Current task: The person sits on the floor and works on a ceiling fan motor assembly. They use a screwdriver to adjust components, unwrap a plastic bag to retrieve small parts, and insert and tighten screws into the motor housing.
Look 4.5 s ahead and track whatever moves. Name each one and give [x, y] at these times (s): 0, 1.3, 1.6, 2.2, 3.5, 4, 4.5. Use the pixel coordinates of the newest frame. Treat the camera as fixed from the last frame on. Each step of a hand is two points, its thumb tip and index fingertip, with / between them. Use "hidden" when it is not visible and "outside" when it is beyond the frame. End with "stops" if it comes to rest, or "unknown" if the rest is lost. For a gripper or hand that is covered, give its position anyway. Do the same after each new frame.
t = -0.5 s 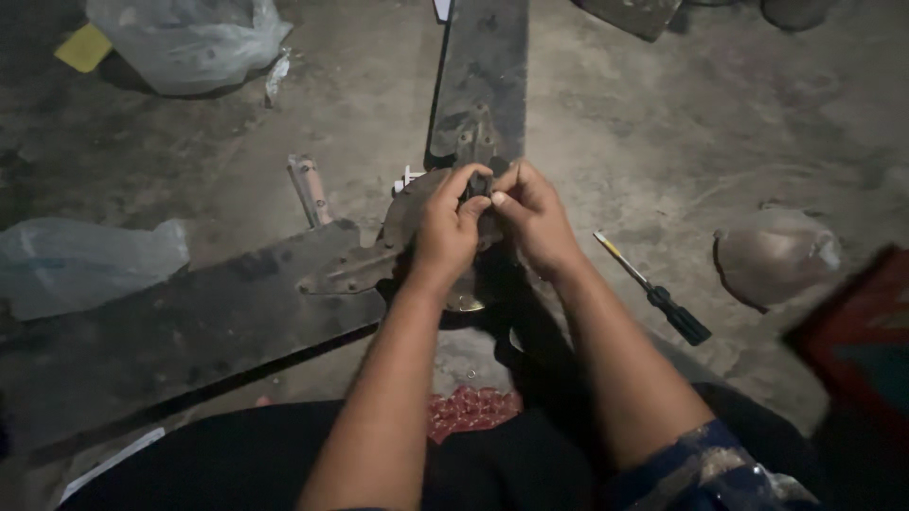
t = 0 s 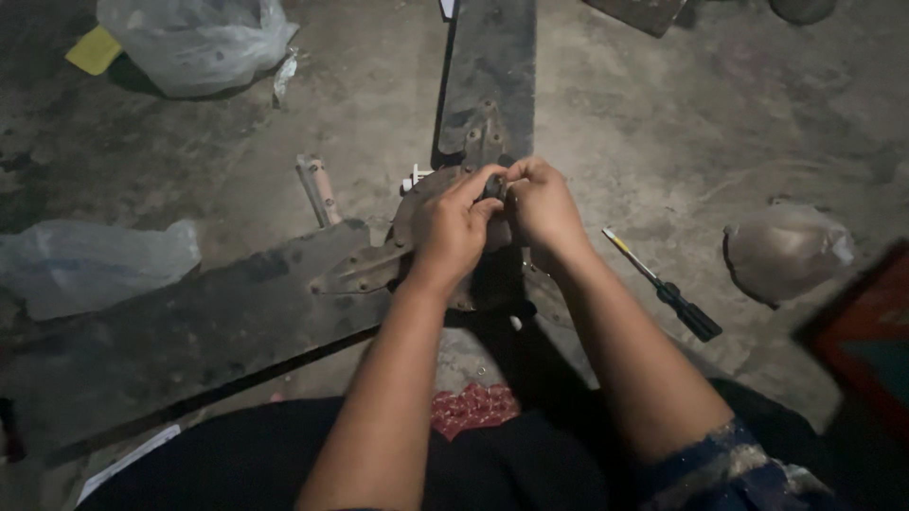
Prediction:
left hand: [497, 201]/[501, 169] [478, 184]/[484, 177] [469, 182]/[480, 179] [470, 169]/[494, 169] [467, 170]/[498, 172] [465, 167]/[473, 147] [459, 165]/[470, 150]
right hand: [513, 189]/[506, 182] [498, 225]/[501, 183] [485, 228]/[495, 183] [499, 218]/[508, 210] [510, 200]/[499, 214] [491, 221]/[506, 164] [471, 206]/[480, 170]

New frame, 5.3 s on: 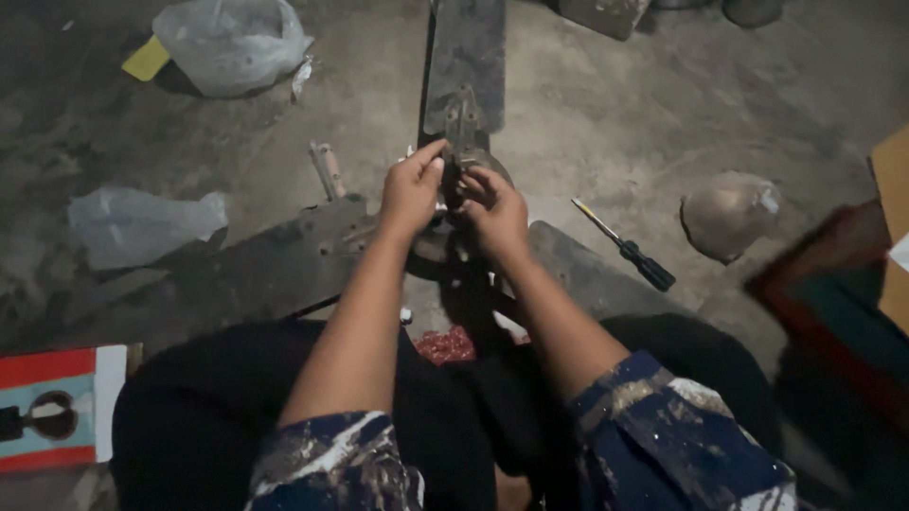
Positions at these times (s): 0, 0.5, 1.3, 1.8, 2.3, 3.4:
small silver-white fastener: [405, 315] [405, 315] [405, 315] [405, 315] hidden [460, 257]
left hand: [441, 166]/[444, 147] [432, 204]/[438, 184] [401, 280]/[400, 276] [402, 293]/[406, 282] [381, 294]/[378, 296] [440, 253]/[448, 252]
right hand: [467, 204]/[470, 170] [503, 217]/[497, 200] [467, 303]/[473, 302] [465, 306]/[477, 302] [416, 304]/[414, 294] [468, 242]/[460, 256]

